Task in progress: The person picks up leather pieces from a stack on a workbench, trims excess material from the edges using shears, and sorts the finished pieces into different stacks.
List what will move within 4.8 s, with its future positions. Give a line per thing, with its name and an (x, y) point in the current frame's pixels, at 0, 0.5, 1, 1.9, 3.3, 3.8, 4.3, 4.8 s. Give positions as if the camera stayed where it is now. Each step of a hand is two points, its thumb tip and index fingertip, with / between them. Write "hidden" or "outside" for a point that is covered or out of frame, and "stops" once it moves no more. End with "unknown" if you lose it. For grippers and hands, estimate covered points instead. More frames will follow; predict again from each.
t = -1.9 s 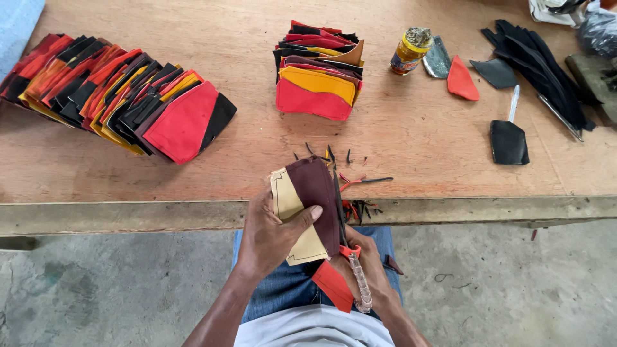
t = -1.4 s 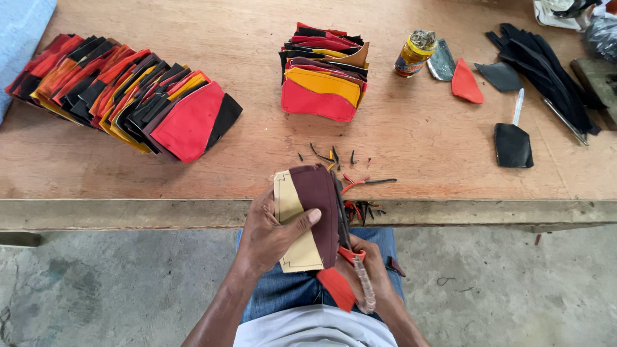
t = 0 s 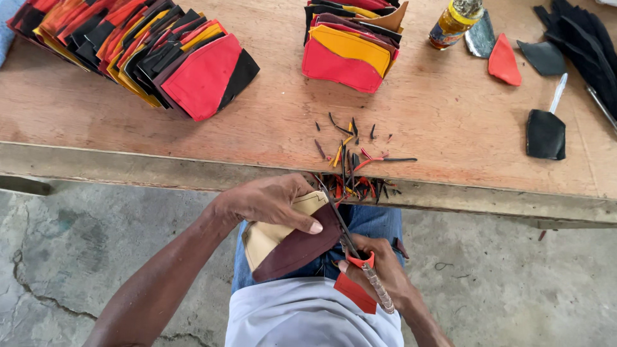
metal shears with orange-wrapped handles: (351, 245) (374, 234) (359, 224) (368, 225) stops
maroon and cream leather piece: (292, 236) (272, 62) (249, 54) (249, 54) (249, 54) hidden hidden hidden
red leather piece with wavy yellow band: (345, 60) (345, 60) (345, 60) (367, 57) (217, 48) (270, 59) stops
yellow and brown leather piece: hidden hidden hidden hidden (346, 62) (346, 62) (351, 65) (257, 14)
left hand: (318, 232)/(309, 227) (240, 99)/(220, 71) (219, 101)/(213, 55) (337, 61)/(336, 43) (206, 100)/(227, 58) (294, 81)/(304, 48) (327, 73)/(342, 45) (228, 10)/(226, 3)
right hand: (344, 264)/(359, 267) (358, 250)/(360, 250) (344, 245)/(351, 250) (354, 244)/(360, 248) stops

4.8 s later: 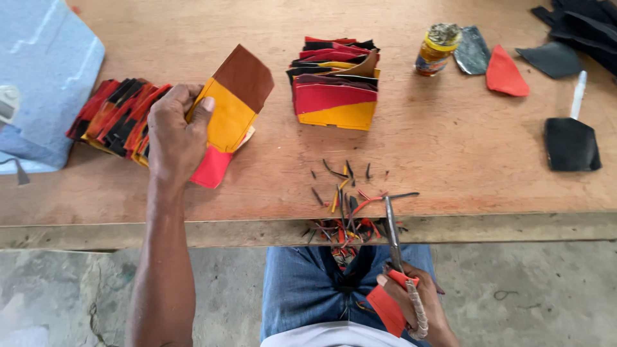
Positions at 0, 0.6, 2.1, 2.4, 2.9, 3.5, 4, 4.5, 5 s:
yellow and brown leather piece: (231, 98) (210, 144) (174, 160) (174, 160) hidden hidden hidden hidden hidden
crimson and yellow diagonal leather piece: (335, 107) (335, 107) (322, 121) (252, 134) (213, 162) stops
half red, half maroon leather piece: hidden hidden hidden (330, 105) (330, 105) (330, 105) (341, 104) (334, 111) (287, 134)
left hand: (212, 99)/(211, 94) (205, 141)/(195, 126) (321, 129)/(312, 105) (255, 144)/(240, 116) (266, 147)/(271, 137) (330, 114)/(330, 86) (318, 91)/(333, 83) (318, 106)/(327, 93) (281, 126)/(290, 113)

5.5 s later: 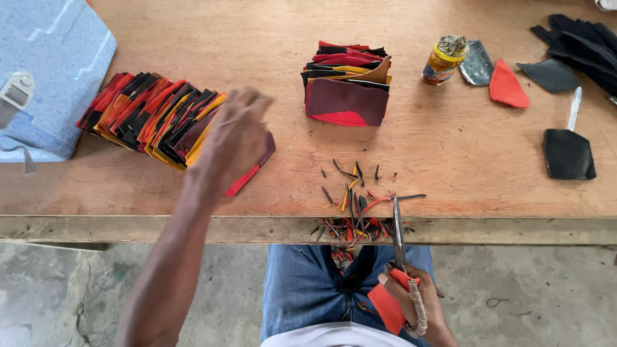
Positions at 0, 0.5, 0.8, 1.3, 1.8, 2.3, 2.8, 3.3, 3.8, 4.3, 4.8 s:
maroon leather piece with red patch: (347, 103) (347, 103) (354, 109) (350, 107) (353, 105) (352, 112) (254, 136) (211, 153) stops
black leather piece with orange-red corner: hidden hidden hidden hidden hidden hidden (339, 111) (339, 111) (339, 111) (347, 108) (291, 121)
left hand: (265, 125)/(271, 101) (327, 113)/(343, 81) (322, 103)/(323, 94) (330, 104)/(331, 94) (329, 96)/(324, 89) (324, 116)/(322, 93) (242, 142)/(231, 132) (209, 180)/(191, 159) (244, 170)/(239, 146) (332, 128)/(327, 86) (271, 123)/(270, 111)

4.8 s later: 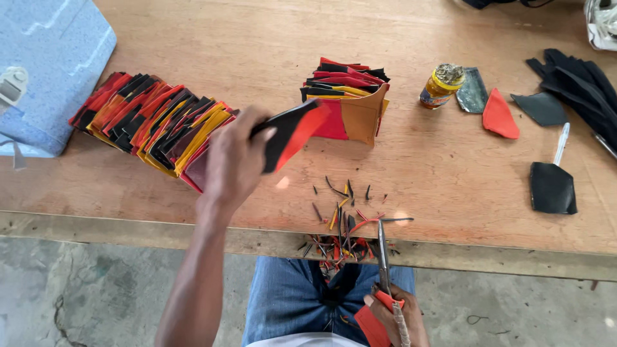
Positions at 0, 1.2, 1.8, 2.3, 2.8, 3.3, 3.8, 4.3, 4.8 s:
metal shears with orange-wrapped handles: (385, 280) (384, 277) (364, 275) (366, 283) (367, 279) (371, 282) (378, 295) (406, 260) (350, 298)
black leather piece with orange-red corner: (287, 133) (230, 169) stops
red and tan leather piece: (347, 117) (342, 112) (318, 203) (326, 271) (325, 282) (325, 284) (294, 304) (339, 251) (287, 215)
left hand: (268, 132)/(267, 121) (336, 117)/(326, 108) (320, 218)/(319, 191) (334, 264)/(336, 245) (329, 267)/(338, 255) (333, 266)/(340, 253) (315, 300)/(323, 279) (335, 311)/(340, 269) (310, 237)/(303, 211)
right hand: (368, 299)/(375, 298) (369, 297)/(380, 304) (347, 299)/(355, 299) (345, 301)/(342, 277) (350, 303)/(348, 284) (354, 298)/(353, 292) (368, 321)/(368, 324) (372, 276)/(376, 273) (336, 321)/(346, 313)

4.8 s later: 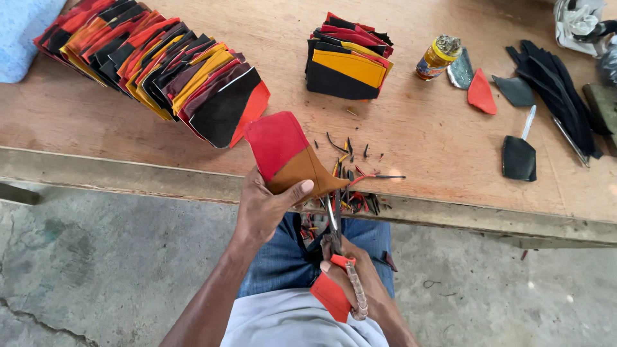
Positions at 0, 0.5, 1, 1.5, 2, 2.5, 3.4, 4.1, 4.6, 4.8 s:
metal shears with orange-wrapped handles: (336, 245) (334, 235) (334, 240) (334, 234) (330, 241) (342, 233) (360, 242) (397, 249) (395, 251) (400, 258)
red and tan leather piece: (289, 159) (291, 167) (297, 172) (298, 181) (294, 194) (228, 112) (221, 111) stops
short stack of leather pieces: (349, 55) (349, 55) (349, 55) (349, 55) (349, 55) (349, 55) (349, 55) (349, 55) (349, 55) (350, 68)
left hand: (309, 183)/(301, 159) (315, 193)/(309, 174) (313, 186)/(305, 169) (317, 200)/(312, 183) (305, 195)/(301, 179) (224, 125)/(202, 98) (330, 120)/(332, 85) (387, 216)/(393, 184) (365, 108)/(370, 24) (362, 86)/(360, 31)
right hand: (324, 266)/(332, 260) (321, 252)/(332, 251) (321, 259)/(326, 263) (323, 248)/(327, 254) (314, 261)/(323, 261) (327, 255)/(328, 252) (344, 259)/(345, 258) (376, 264)/(374, 267) (379, 264)/(380, 257) (381, 266)/(382, 260)

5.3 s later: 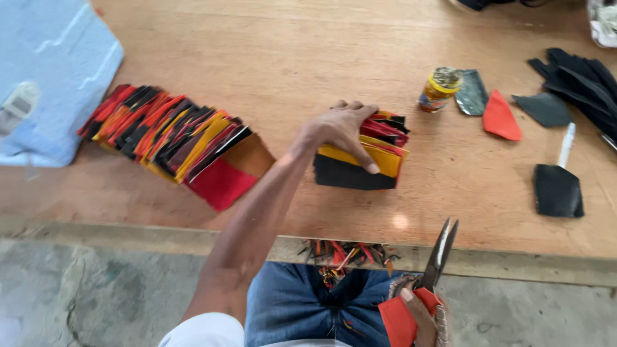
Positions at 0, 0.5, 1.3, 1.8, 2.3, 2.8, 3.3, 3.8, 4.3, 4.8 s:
metal shears with orange-wrapped handles: (429, 280) (398, 252) (198, 138) (212, 164) (433, 298) (422, 289) (405, 288) (389, 290) (390, 285) (390, 285)
red and tan leather piece: (232, 172) (232, 172) (228, 158) (213, 159) (213, 159) (213, 159) (213, 159) (213, 159) (213, 159) hidden
yellow and black leather piece: (358, 167) (357, 172) (357, 172) (357, 172) (357, 172) (366, 183) (330, 165) (324, 168) (310, 182) (218, 160)
orange and black leather piece: hidden hidden hidden hidden hidden (366, 161) (362, 162) (286, 181) stops
long stack of leather pieces: (174, 139) (174, 139) (193, 112) stops
left hand: (369, 173)/(373, 107) (116, 135)/(90, 130) (144, 85)/(127, 71) (149, 100)/(143, 97) (340, 190)/(344, 159) (349, 181)/(350, 160) (315, 172)/(317, 156) (310, 188)/(315, 164) (301, 191)/(296, 164) (215, 168)/(196, 137)
right hand: (407, 297)/(411, 300) (405, 245)/(397, 257) (187, 158)/(207, 168) (202, 189)/(222, 194) (404, 311)/(412, 314) (396, 303)/(406, 311) (380, 305)/(390, 310) (365, 308)/(371, 307) (367, 304)/(373, 302) (367, 302)/(372, 302)

